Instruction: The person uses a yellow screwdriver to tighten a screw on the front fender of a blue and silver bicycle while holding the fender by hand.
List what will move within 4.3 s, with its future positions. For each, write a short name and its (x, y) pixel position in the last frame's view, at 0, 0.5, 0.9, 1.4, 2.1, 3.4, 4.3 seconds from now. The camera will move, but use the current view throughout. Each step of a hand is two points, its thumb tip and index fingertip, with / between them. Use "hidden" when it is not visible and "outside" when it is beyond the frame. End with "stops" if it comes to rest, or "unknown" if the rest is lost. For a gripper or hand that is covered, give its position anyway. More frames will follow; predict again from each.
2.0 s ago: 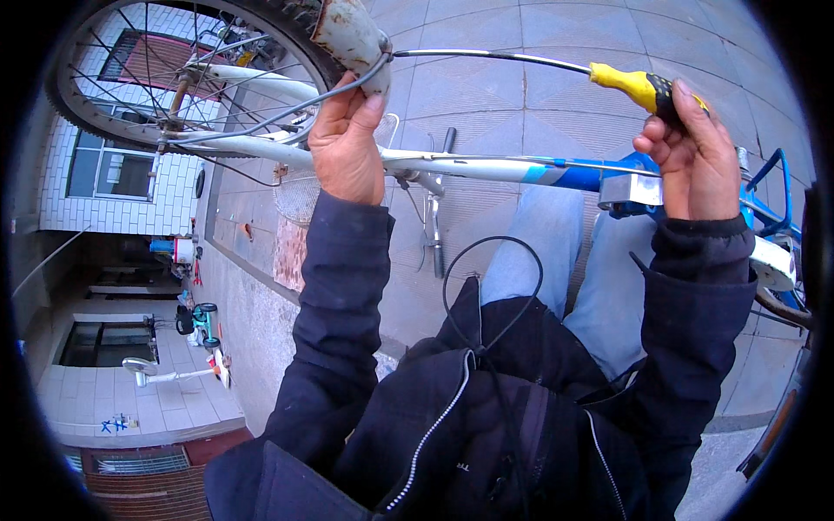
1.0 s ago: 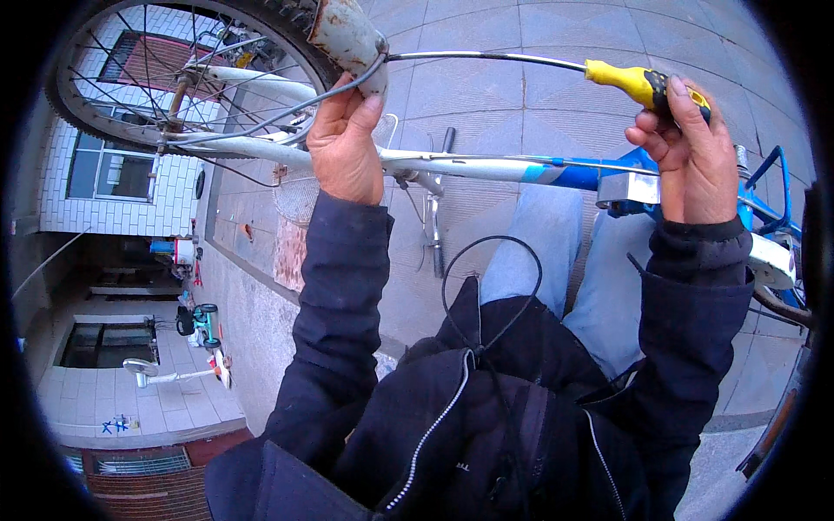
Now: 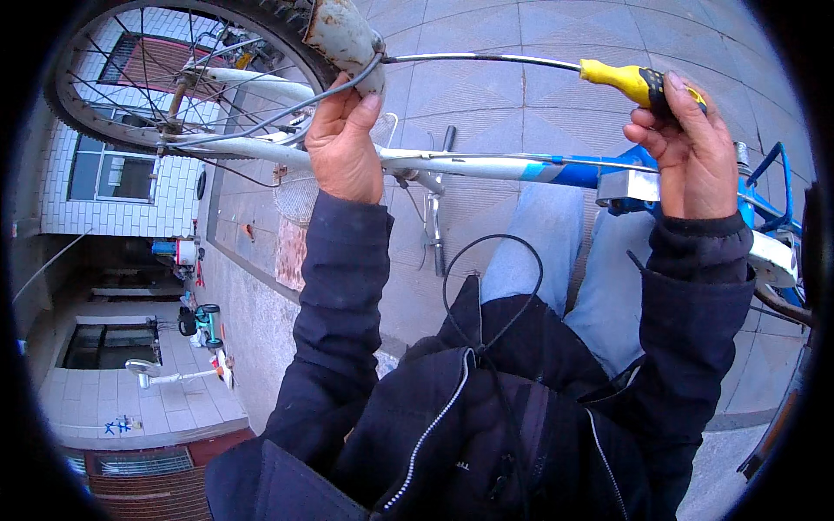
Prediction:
yellow and black screwdriver: (596, 72) (600, 70) (601, 69) (615, 79) (617, 105) (613, 70) (605, 64)
right hand: (682, 83)/(660, 75) (685, 86)/(661, 78) (684, 88)/(667, 74) (686, 97)/(678, 84) (652, 145)/(654, 106) (695, 80)/(677, 78) (690, 78)/(668, 72)

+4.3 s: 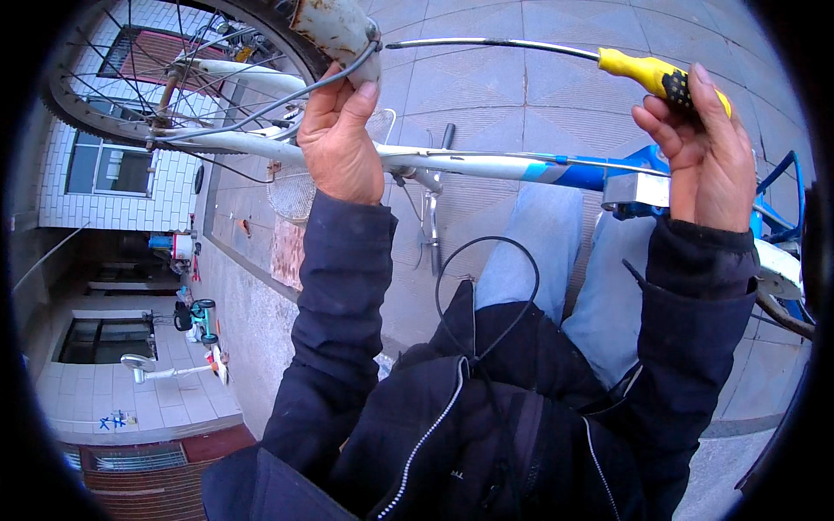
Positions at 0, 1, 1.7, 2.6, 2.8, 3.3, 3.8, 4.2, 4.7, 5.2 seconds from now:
yellow and black screwdriver: (615, 61) (608, 58) (616, 84) (615, 85) (617, 84) (614, 88) (619, 91) (618, 88) (623, 87) (631, 73)
left hand: (370, 89)/(343, 58) (372, 91)/(345, 58) (393, 91)/(377, 58) (392, 96)/(367, 53) (393, 95)/(367, 52) (390, 93)/(364, 52) (394, 93)/(371, 51) stops
right hand: (704, 80)/(679, 73) (698, 67)/(678, 73) (635, 118)/(650, 92) (636, 119)/(645, 100) (639, 119)/(649, 95) (631, 125)/(651, 108) (616, 120)/(628, 109) (620, 109)/(627, 104) (618, 108)/(625, 105) (624, 82)/(632, 82)

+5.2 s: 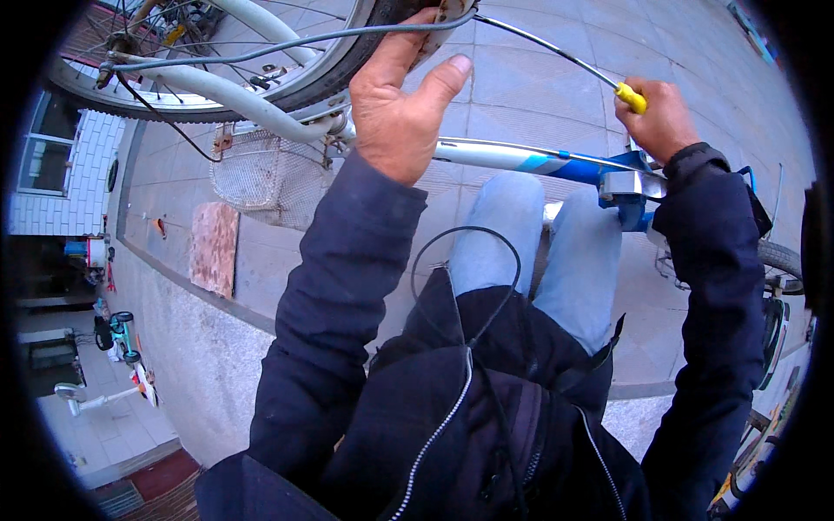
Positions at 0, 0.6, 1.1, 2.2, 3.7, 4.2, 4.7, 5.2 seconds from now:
yellow and black screwdriver: (624, 92) (623, 95) (625, 91) (633, 102) (612, 106) (610, 109) stops
left hand: (463, 65)/(435, 12) (462, 63)/(431, 11) (459, 65)/(433, 13) (454, 61)/(432, 16) (582, 73)/(588, 97) (567, 84)/(568, 94) (448, 101)/(415, 42) (455, 84)/(426, 28)
right hand: (618, 99)/(622, 99) (617, 103)/(623, 96) (620, 101)/(633, 88) (623, 119)/(631, 111) (639, 139)/(637, 107) (634, 144)/(631, 119) stops

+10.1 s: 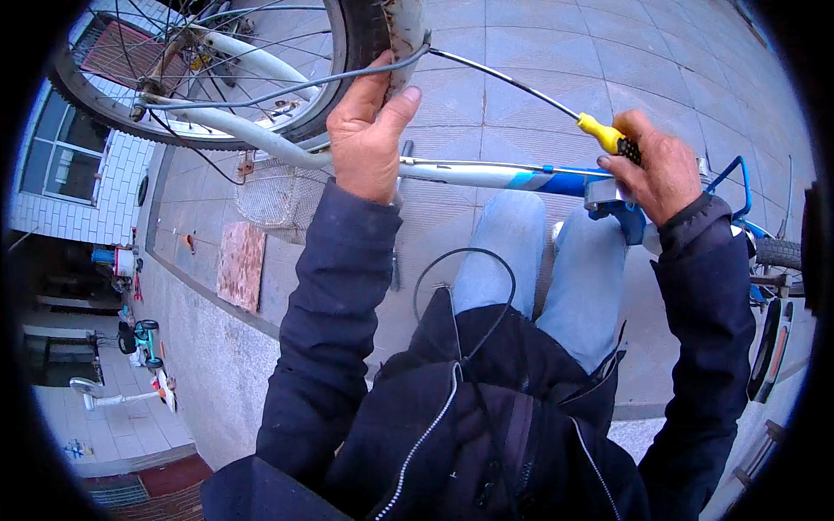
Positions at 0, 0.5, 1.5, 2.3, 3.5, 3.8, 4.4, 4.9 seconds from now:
right hand: (611, 154)/(615, 127) (620, 156)/(617, 131) (612, 153)/(613, 124) (613, 157)/(613, 139) (629, 154)/(622, 131) (623, 157)/(619, 129) stops

